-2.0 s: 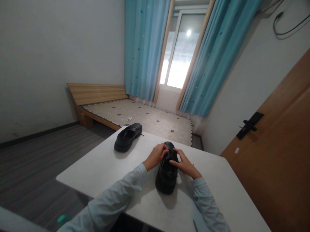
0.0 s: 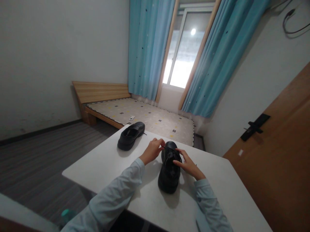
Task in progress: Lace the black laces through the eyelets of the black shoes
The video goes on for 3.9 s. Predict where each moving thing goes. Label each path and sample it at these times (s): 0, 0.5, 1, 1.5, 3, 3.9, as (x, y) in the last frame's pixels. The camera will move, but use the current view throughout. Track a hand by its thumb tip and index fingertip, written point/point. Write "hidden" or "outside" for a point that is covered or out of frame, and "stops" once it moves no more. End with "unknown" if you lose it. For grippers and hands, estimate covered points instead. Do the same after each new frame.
black shoelace: (168, 150) (169, 151) (168, 149) (164, 145) (175, 152) (174, 152)
left hand: (164, 148)/(165, 147) (167, 146)/(163, 145) (166, 153)/(166, 147) (160, 143)/(161, 140) (168, 153)/(169, 152) (167, 151)/(168, 150)
right hand: (174, 161)/(175, 149) (174, 161)/(175, 150) (174, 161)/(175, 149) (174, 161)/(175, 149) (180, 153)/(178, 152) (179, 153)/(179, 154)

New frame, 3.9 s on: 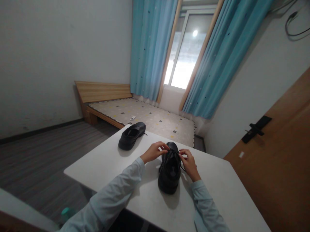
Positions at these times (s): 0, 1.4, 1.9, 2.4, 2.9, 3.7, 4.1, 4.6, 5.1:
black shoelace: (174, 152) (179, 153) (180, 154) (180, 155) (180, 155) (183, 153) (184, 153) (184, 154) (181, 155)
left hand: (168, 152)/(169, 150) (168, 154)/(171, 149) (168, 152)/(171, 149) (168, 160)/(166, 156) (168, 160)/(165, 158) (167, 150)/(165, 151) (166, 150)/(168, 149) stops
right hand: (179, 153)/(179, 155) (181, 154)/(180, 151) (181, 154)/(181, 155) (182, 155)/(184, 157) (181, 155)/(182, 156) (189, 150)/(188, 150) (193, 149)/(192, 151) (186, 152)/(187, 154) (182, 154)/(182, 156)

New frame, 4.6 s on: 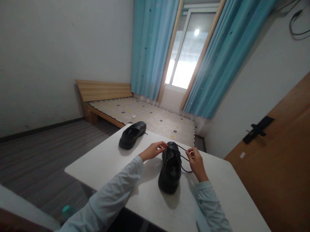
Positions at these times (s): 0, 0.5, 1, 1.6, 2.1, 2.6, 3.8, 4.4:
black shoelace: (184, 154) (182, 155) (185, 151) (188, 149) (184, 159) (182, 157) (174, 153) (174, 153)
right hand: (186, 151)/(188, 154) (183, 154)/(183, 156) (189, 151)/(189, 152) (197, 150)/(198, 150) (189, 155)/(191, 149) (177, 158)/(178, 149) stops

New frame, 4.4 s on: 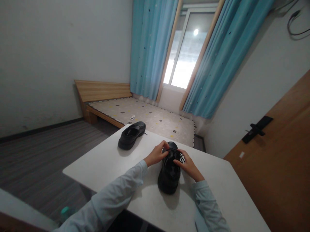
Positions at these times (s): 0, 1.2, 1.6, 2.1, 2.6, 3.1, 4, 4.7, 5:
black shoelace: (174, 153) (170, 149) (167, 148) (168, 148) (169, 149) (168, 148) (164, 143) (176, 154) (177, 156)
left hand: (169, 152)/(169, 149) (164, 148)/(164, 147) (163, 145)/(161, 143) (164, 143)/(161, 141) (165, 150)/(165, 147) (164, 148)/(164, 144) (156, 136)/(153, 132) (172, 155)/(171, 150) (173, 158)/(172, 153)
right hand: (174, 160)/(176, 150) (175, 159)/(177, 150) (175, 159)/(177, 150) (175, 160)/(177, 150) (175, 160)/(177, 150) (175, 160)/(177, 150) (175, 160)/(177, 150) (175, 159)/(176, 146) (173, 159)/(172, 156)

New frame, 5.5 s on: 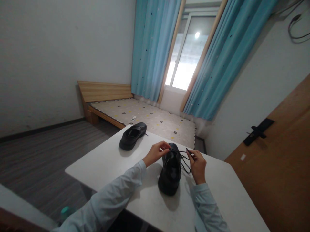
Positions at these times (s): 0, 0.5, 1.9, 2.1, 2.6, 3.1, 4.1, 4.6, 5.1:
black shoelace: (185, 159) (187, 157) (178, 155) (177, 156) (176, 155) (167, 146) (163, 149) (159, 141) (156, 138)
left hand: (170, 151)/(170, 148) (167, 150)/(167, 148) (167, 150)/(167, 149) (167, 150)/(167, 149) (166, 149)/(166, 149) (165, 143)/(164, 145) (159, 149)/(160, 150) (153, 138)/(154, 139) (147, 130)/(147, 132)
right hand: (187, 152)/(187, 151) (203, 150)/(203, 152) (176, 158)/(177, 151) stops

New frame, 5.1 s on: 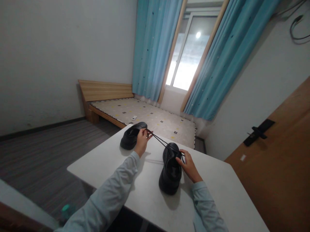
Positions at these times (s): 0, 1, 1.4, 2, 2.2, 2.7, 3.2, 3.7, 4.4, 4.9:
black shoelace: (157, 137) (160, 150) (163, 150) (160, 154) (160, 153) (158, 146) (155, 141) (154, 142) (161, 145) (153, 139)
left hand: (147, 129)/(148, 131) (161, 138)/(164, 137) (166, 152)/(167, 148) (166, 148)/(167, 149) (164, 143)/(164, 147) (159, 137)/(159, 141) (150, 133)/(152, 136) (154, 132)/(156, 136) (161, 147)/(163, 147) (152, 137)/(153, 136)

